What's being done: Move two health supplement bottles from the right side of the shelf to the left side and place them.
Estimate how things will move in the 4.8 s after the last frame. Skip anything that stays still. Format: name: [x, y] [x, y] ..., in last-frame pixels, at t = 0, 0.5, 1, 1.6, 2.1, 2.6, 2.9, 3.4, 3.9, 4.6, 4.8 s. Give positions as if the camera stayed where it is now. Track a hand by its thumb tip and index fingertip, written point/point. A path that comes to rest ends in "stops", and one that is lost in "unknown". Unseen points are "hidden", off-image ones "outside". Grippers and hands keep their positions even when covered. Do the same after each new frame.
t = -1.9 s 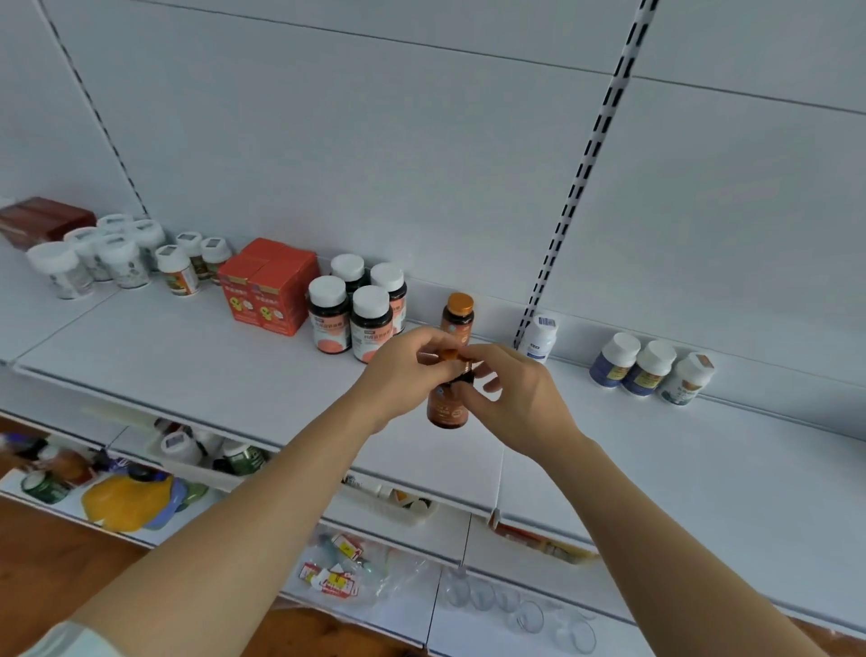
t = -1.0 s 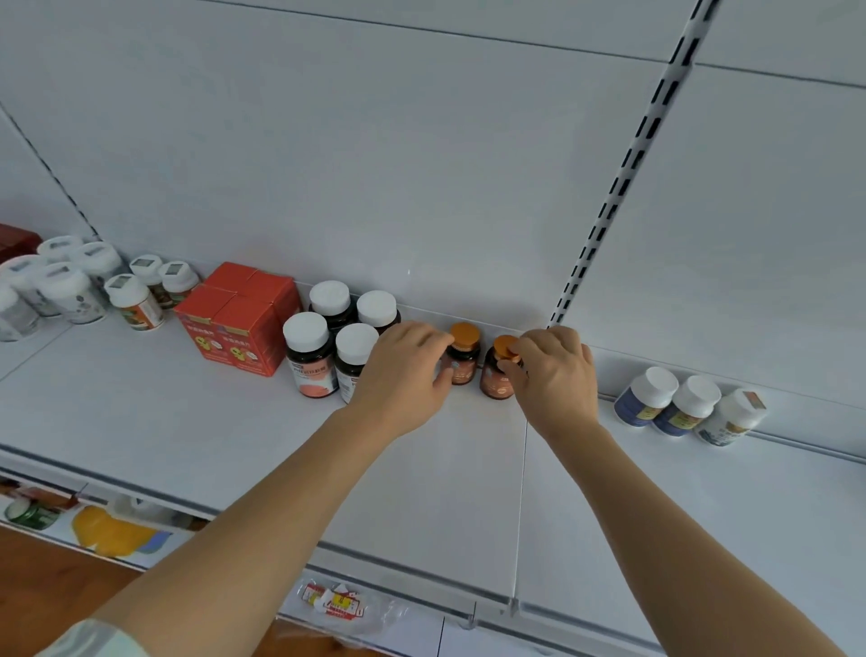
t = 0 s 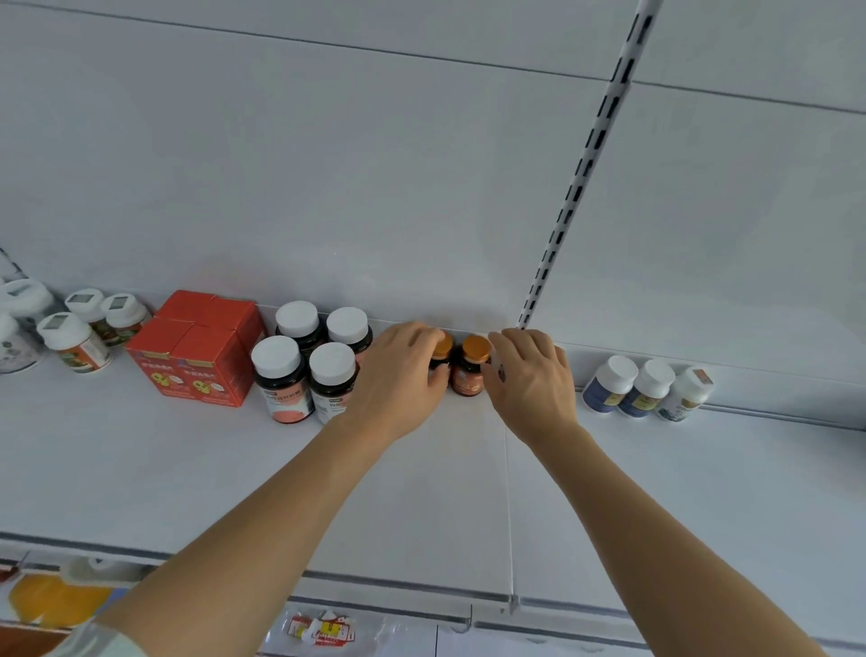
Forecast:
white bottle with blue-striped label: hidden outside outside outside outside outside outside outside outside [764, 527] [696, 490]
red Fe bottle with white cap: hidden outside outside outside outside outside outside outside outside [753, 493] [695, 473]
left hand: [440, 365]/[436, 343] [611, 404]/[606, 373] outside outside outside outside outside outside [838, 495]/[856, 472] [710, 484]/[715, 461] [653, 449]/[651, 427]
right hand: [494, 364]/[497, 345] [668, 446]/[686, 414] outside outside outside outside outside outside outside [764, 463]/[743, 429] [713, 451]/[703, 414]

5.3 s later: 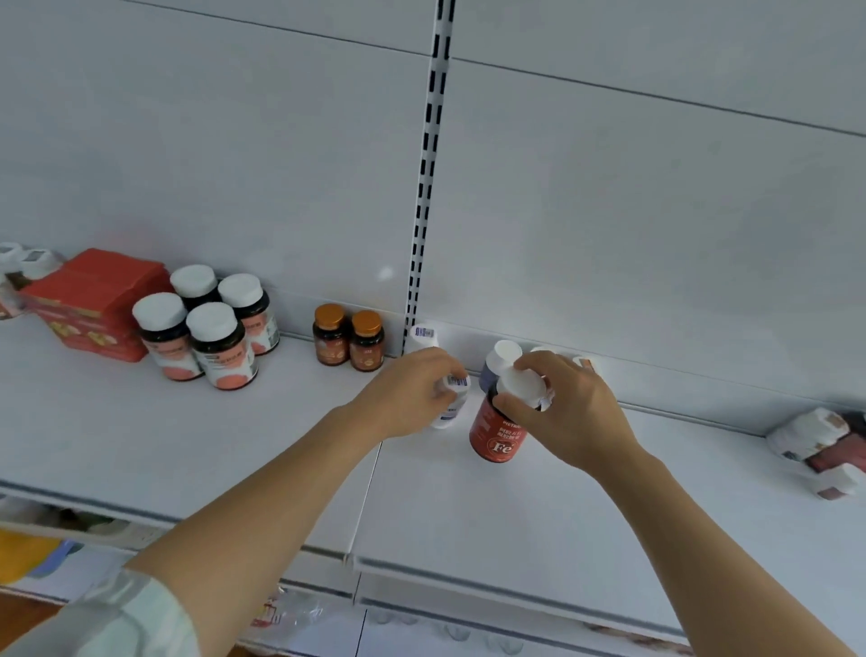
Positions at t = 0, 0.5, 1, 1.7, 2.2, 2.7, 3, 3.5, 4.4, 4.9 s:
white bottle with blue-striped label: [451, 401] [462, 367] [458, 363] stops
red Fe bottle with white cap: [503, 420] [514, 414] [506, 410] [510, 405] [428, 384] [66, 429] outside outside outside outside
left hand: [452, 391]/[462, 377] [466, 356]/[477, 338] [462, 351]/[466, 343] [455, 349]/[460, 337] [353, 351]/[353, 332] outside/[3, 372] outside outside outside outside
right hand: [503, 400]/[518, 369] [511, 395]/[529, 365] [503, 393]/[520, 361] [503, 382]/[519, 353] [414, 361]/[430, 331] outside/[66, 356] outside outside outside outside

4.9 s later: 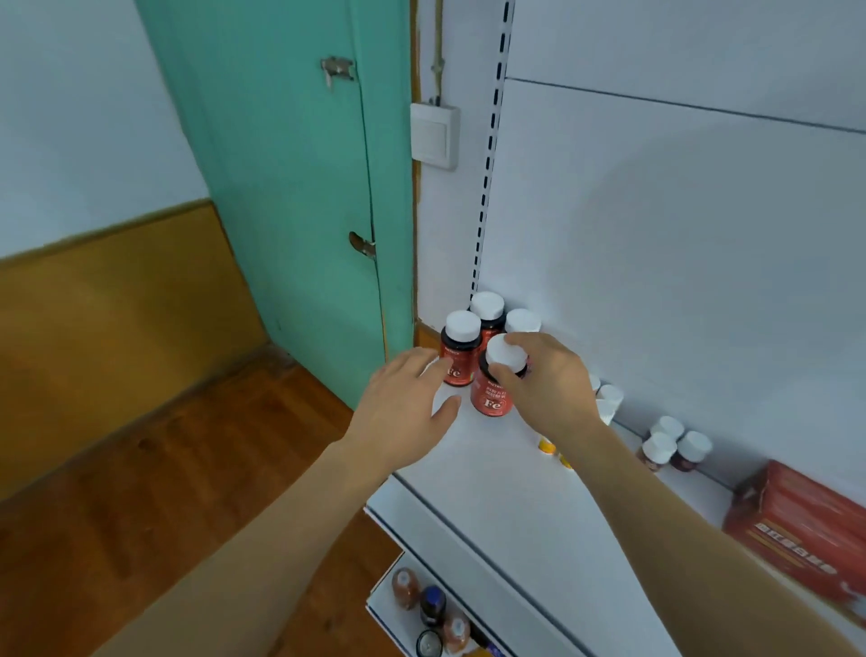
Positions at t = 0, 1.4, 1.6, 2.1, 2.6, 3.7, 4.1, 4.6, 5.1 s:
red Fe bottle with white cap: [497, 379] [486, 366] [486, 366] hidden hidden hidden hidden hidden hidden
left hand: [456, 394]/[449, 355] [552, 409]/[566, 377] [704, 535]/[718, 485] unknown
right hand: [499, 362]/[507, 338] [593, 445]/[650, 430] [758, 601]/outside unknown

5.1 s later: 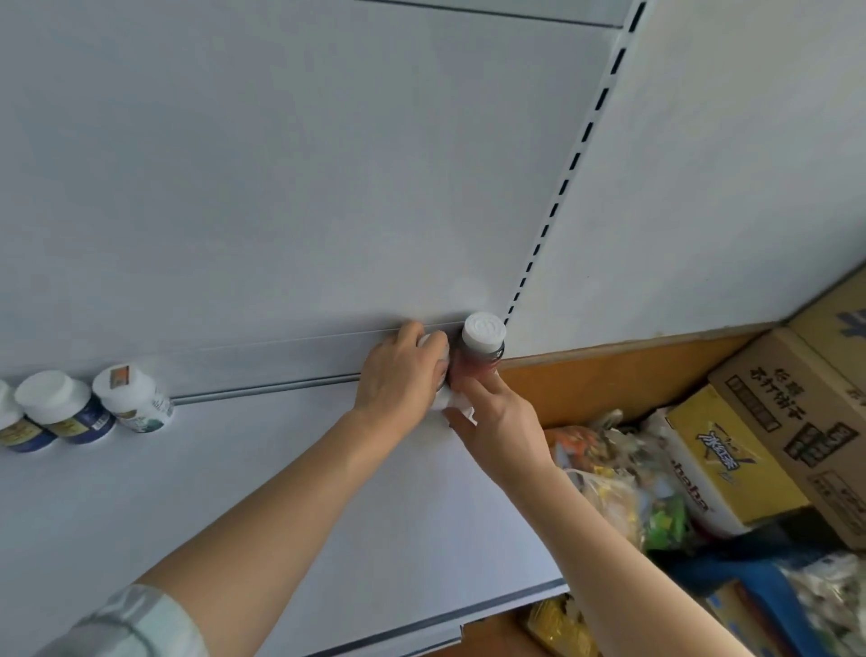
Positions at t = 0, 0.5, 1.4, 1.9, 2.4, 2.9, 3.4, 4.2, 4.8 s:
white bottle with gold and green label: [437, 366] [321, 385] [14, 508] outside [167, 406] [184, 397] [181, 399] [180, 392] [180, 392]
tiny bottle with dark red label: [460, 404] [375, 386] [81, 482] [124, 491] [217, 470] [227, 442] [214, 435] outside outside
left hand: [435, 363]/[432, 355] [318, 361]/[317, 349] outside outside [164, 397]/[167, 368] [167, 398]/[177, 379] [165, 401]/[173, 378] outside outside
right hand: [449, 413]/[457, 400] [391, 378]/[365, 353] [86, 470]/[48, 452] [131, 483]/[90, 463] [227, 464]/[190, 451] [237, 437]/[199, 427] [207, 431]/[186, 416] outside outside

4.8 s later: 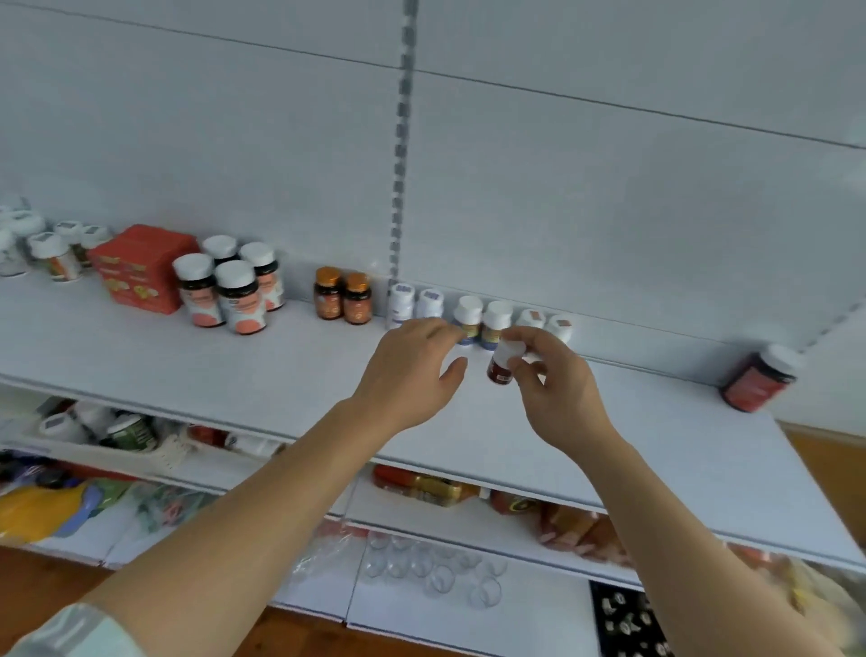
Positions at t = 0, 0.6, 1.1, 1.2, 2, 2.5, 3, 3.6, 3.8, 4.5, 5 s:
tiny bottle with dark red label: [503, 363] outside outside outside [761, 351] [529, 368] [241, 330] outside outside outside outside
red Fe bottle with white cap: [760, 379] [760, 379] [768, 383] [768, 385] [662, 355] [458, 370] [220, 352] outside outside outside outside
left hand: [462, 357]/[462, 332] [799, 385]/[794, 350] [797, 376]/[782, 361] [793, 373]/[782, 360] [693, 320]/[690, 308] [474, 332]/[467, 307] [209, 309]/[203, 288] outside outside outside outside
right hand: [520, 359]/[504, 338] outside/[865, 401] outside outside [746, 349]/[728, 332] [527, 355]/[512, 338] [275, 323]/[262, 308] outside outside outside outside

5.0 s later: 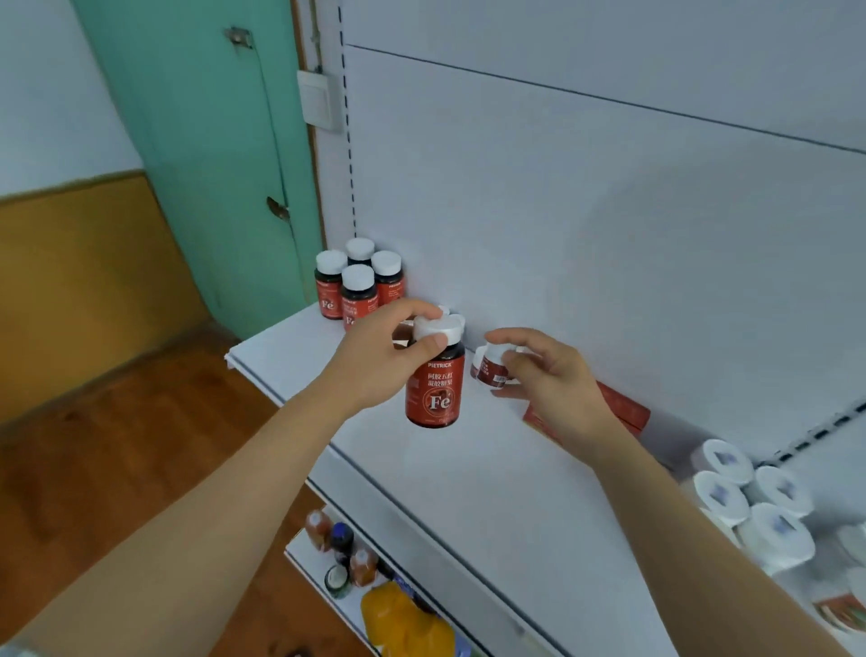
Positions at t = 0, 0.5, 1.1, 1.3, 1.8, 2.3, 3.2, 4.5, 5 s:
tiny bottle with dark red label: [497, 366] [485, 354] [494, 382] [494, 384] [497, 377] [495, 374] [483, 362] stops
red Fe bottle with white cap: [436, 375] [425, 343] [441, 336] [445, 337] [450, 333] [447, 328] [309, 304] [316, 309] [316, 309]
left hand: [445, 334]/[445, 316] [426, 300]/[434, 284] [444, 295]/[452, 281] [449, 296]/[457, 281] [453, 295]/[461, 281] [448, 293]/[455, 277] [290, 282]/[310, 261] [321, 250]/[341, 225] [333, 258]/[359, 239]
right hand: [508, 355]/[487, 339] [491, 352]/[492, 342] [503, 382]/[493, 371] [510, 386]/[501, 370] [516, 390]/[506, 377] [504, 378]/[506, 369] [337, 318]/[356, 301] [332, 294]/[375, 254] [347, 302]/[388, 257]

